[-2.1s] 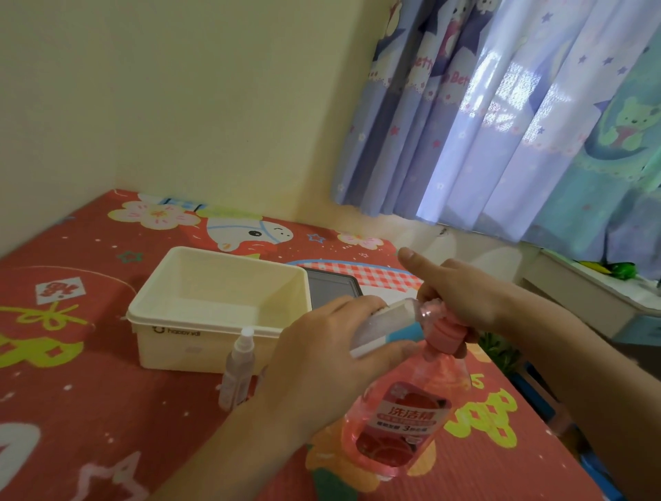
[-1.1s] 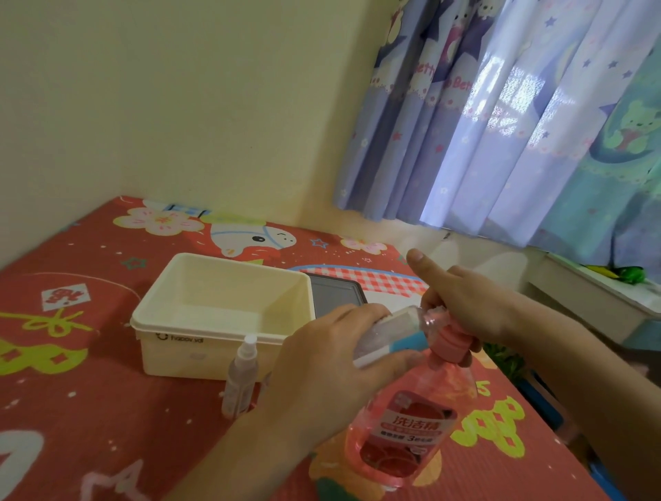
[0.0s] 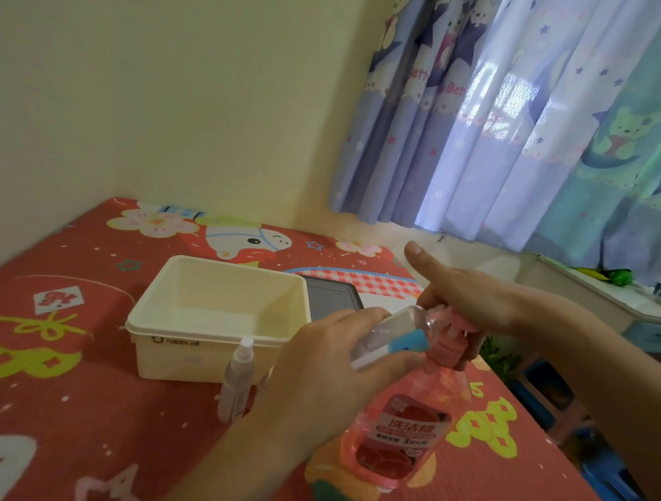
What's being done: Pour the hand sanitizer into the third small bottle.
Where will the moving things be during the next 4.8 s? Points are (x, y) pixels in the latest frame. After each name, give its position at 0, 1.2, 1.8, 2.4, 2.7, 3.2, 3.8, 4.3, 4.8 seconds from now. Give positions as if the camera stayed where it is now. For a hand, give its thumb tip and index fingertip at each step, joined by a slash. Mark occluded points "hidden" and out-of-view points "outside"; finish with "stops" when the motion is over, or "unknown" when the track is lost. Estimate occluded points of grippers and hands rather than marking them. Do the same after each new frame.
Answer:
left hand: (425, 350)/(399, 324) (419, 351)/(391, 334) (424, 351)/(396, 328) (430, 356)/(385, 314) (420, 356)/(380, 330) (421, 355)/(380, 332) (425, 352)/(384, 327) stops
right hand: (402, 246)/(412, 318) (393, 253)/(428, 328) (398, 245)/(415, 323) (402, 241)/(409, 310) (394, 249)/(421, 323) (393, 250)/(416, 323) (398, 245)/(416, 318) (398, 243)/(421, 321) (422, 273)/(423, 305)

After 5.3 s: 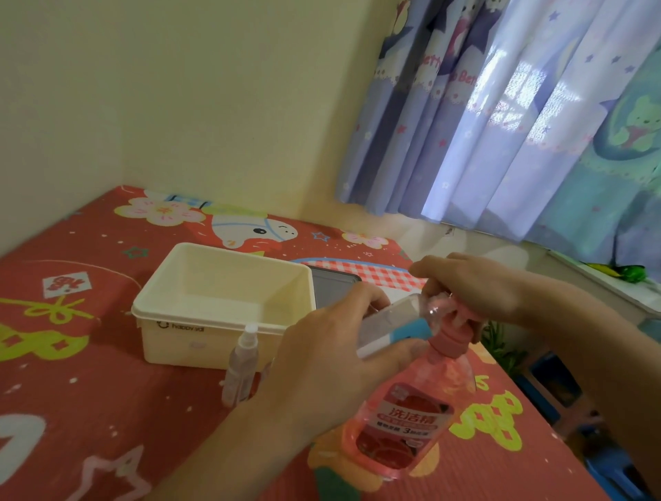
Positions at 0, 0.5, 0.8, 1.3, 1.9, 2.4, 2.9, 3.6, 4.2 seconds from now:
clear small bottle with blue label: (391, 326) (389, 327) (390, 331) (392, 331) (389, 330) (389, 335) (389, 337) (394, 341) (395, 339)
left hand: (430, 342)/(389, 315) (423, 337)/(395, 323) (418, 337)/(396, 322) (423, 340)/(399, 316) (420, 341)/(397, 315) (419, 342)/(396, 322) (421, 345)/(398, 320) (425, 350)/(403, 324) (427, 348)/(402, 324)
right hand: (408, 266)/(426, 313) (401, 259)/(430, 318) (400, 253)/(435, 316) (402, 250)/(432, 318) (403, 243)/(433, 311) (399, 248)/(434, 318) (398, 247)/(439, 314) (401, 242)/(432, 321) (400, 241)/(428, 308)

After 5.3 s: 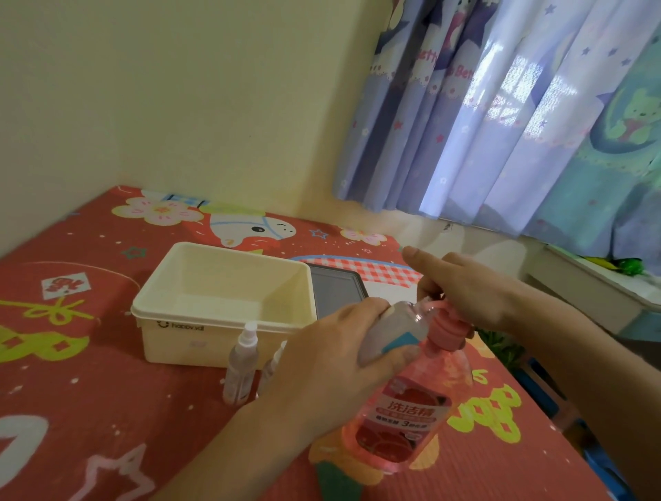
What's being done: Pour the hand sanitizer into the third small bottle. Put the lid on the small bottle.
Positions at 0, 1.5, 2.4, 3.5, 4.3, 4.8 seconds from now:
clear small bottle with blue label: (391, 336) (395, 336) (347, 290) (260, 275) (221, 264) (230, 277)
pink pump bottle: (406, 404) (409, 404) (416, 367) (380, 352) stops
white spray cap with tube: hidden hidden hidden (302, 354) (322, 297) (337, 252)
left hand: (423, 345)/(399, 313) (427, 345)/(399, 319) (373, 296)/(358, 275) (292, 278)/(272, 253) (246, 271)/(234, 248) (253, 282)/(242, 265)
right hand: (400, 246)/(437, 309) (408, 236)/(430, 306) (438, 318)/(431, 279) (337, 316)/(330, 331) (311, 352)/(313, 359) (334, 272)/(330, 268)

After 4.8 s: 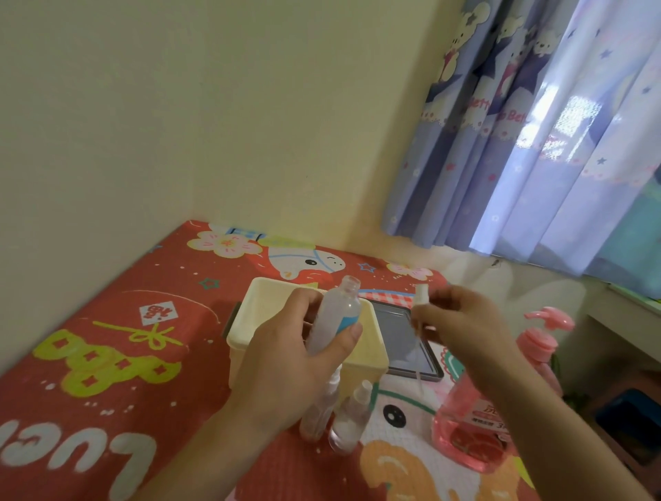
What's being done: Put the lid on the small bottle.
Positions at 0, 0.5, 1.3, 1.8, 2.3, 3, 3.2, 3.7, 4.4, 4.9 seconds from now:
clear small bottle with blue label: (335, 320) (340, 330) (341, 327) (346, 329) (346, 330) (353, 332) (347, 329) (340, 328) (326, 323) (320, 316)
white spray cap with tube: (421, 297) (459, 184) (369, 277) (373, 286) (373, 279) (386, 276) (376, 279) (372, 278) (355, 287) (351, 271)
left hand: (360, 327)/(341, 308) (365, 335)/(341, 320) (368, 334)/(347, 316) (373, 338)/(356, 317) (371, 337)/(353, 314) (379, 344)/(359, 322) (375, 338)/(357, 313) (366, 334)/(350, 310) (344, 330)/(329, 307) (344, 319)/(326, 296)
right hand: (413, 315)/(410, 311) (443, 196)/(445, 184) (361, 296)/(373, 263) (363, 304)/(355, 283) (341, 291)/(340, 271) (334, 277)/(395, 300) (344, 293)/(351, 288) (341, 286)/(351, 286) (331, 292)/(338, 291) (325, 277)/(333, 277)

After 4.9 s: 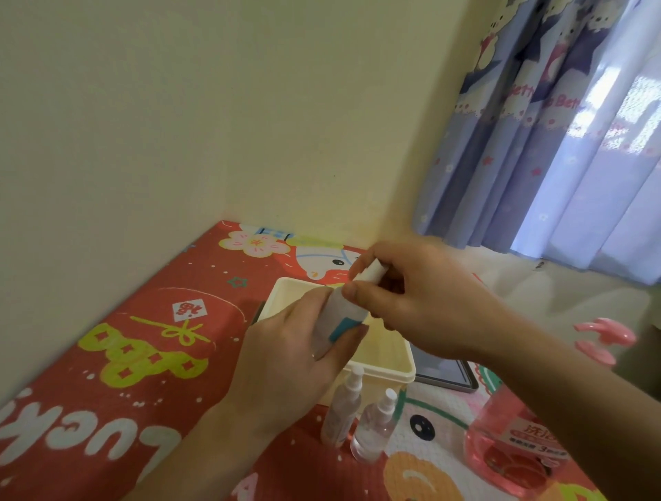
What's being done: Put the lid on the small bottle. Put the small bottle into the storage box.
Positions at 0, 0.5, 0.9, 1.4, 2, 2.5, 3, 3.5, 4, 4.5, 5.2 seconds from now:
clear small bottle with blue label: (339, 320) (310, 299) (310, 288) (300, 311) (277, 325) hidden hidden hidden (284, 337) (284, 337) hidden
white spray cap with tube: (371, 274) (311, 242) (312, 230) (304, 273) (282, 312) (272, 315) (270, 317) (279, 319) (288, 322) stops
slim clear spray bottle: (342, 410) (342, 410) (342, 410) (342, 410) (342, 410) (342, 410) (342, 410) (342, 410) (342, 410) (343, 402) (338, 350)
round clear spray bottle: (375, 430) (375, 430) (375, 430) (375, 430) (375, 430) (375, 430) (375, 430) (375, 430) (375, 430) (374, 428) (373, 370)
left hand: (364, 324)/(346, 299) (333, 278)/(325, 280) (296, 247)/(296, 276) (263, 306)/(262, 308) (261, 307)/(262, 309) (264, 304)/(262, 309) (259, 305)/(260, 308) (271, 282)/(268, 286) (341, 393)/(327, 375) (359, 427)/(340, 401) (354, 369)/(343, 349)
right hand: (344, 280)/(353, 279) (309, 326)/(315, 282) (303, 283)/(318, 282) (294, 312)/(314, 316) (279, 343)/(295, 341) (277, 345)/(284, 350) (273, 331)/(288, 346) (312, 282)/(303, 289) (388, 312)/(372, 299) (372, 429)/(392, 395) (364, 384)/(370, 341)

